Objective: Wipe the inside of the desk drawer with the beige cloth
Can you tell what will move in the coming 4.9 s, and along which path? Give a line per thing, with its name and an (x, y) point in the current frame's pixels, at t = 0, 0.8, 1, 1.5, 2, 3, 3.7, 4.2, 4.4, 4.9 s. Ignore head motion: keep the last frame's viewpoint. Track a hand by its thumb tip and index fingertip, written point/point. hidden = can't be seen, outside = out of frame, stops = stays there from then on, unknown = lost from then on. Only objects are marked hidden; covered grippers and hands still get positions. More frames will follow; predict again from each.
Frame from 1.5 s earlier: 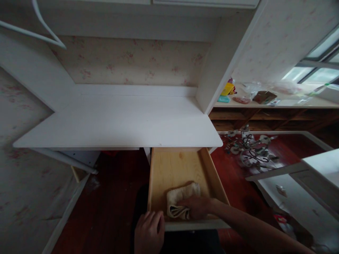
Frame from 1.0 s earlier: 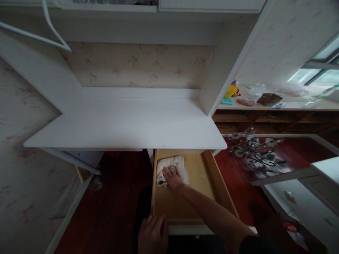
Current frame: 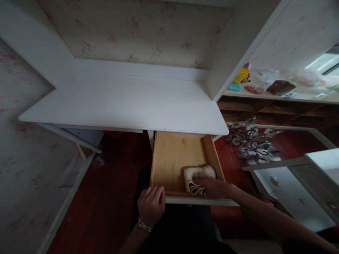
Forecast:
beige cloth: (199, 179) (172, 148) (174, 147) (198, 146) (201, 183) (181, 143) (217, 159) (182, 177) (164, 186) (148, 170)
left hand: (163, 191)/(164, 189) (163, 190)/(163, 190) (163, 190)/(164, 188) (163, 191)/(164, 188) (161, 195)/(164, 191) (161, 195)/(164, 192) (162, 197)/(164, 195) (156, 205)/(159, 196) (153, 203)/(147, 191) (148, 203)/(148, 194)
right hand: (205, 193)/(192, 182) (172, 155)/(166, 154) (173, 154)/(168, 154) (200, 151)/(196, 153) (206, 188)/(199, 187) (183, 147)/(180, 147) (230, 168)/(214, 161) unknown

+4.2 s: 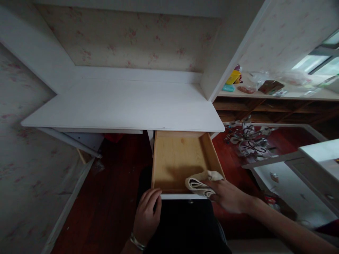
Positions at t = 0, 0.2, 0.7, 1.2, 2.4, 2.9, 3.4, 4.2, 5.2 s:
beige cloth: (182, 171) (165, 181) (149, 167) (164, 142) (155, 186) (153, 144) (160, 187) (234, 176) (200, 145)
wooden desk drawer with white front: (185, 164) (187, 164) (185, 163) (186, 163) (188, 163) (185, 163) (184, 160) (185, 141) (181, 133)
left hand: (158, 199)/(161, 191) (155, 198)/(149, 188) (150, 199)/(150, 191) (150, 199)/(150, 192) (144, 196)/(148, 193) (150, 196)/(149, 191) (138, 193)/(146, 191) (155, 145)/(157, 137) unknown

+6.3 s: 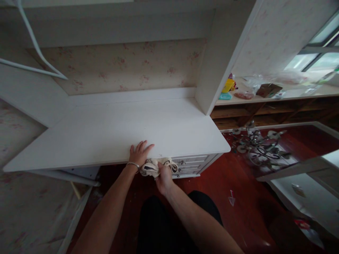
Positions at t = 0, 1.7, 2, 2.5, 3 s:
beige cloth: (158, 167) (167, 169) (194, 167) (202, 164) (175, 123)
right hand: (158, 162)/(156, 158) (169, 166)/(170, 162) (193, 164)/(197, 160) (205, 160)/(204, 154) (181, 123)/(178, 119)

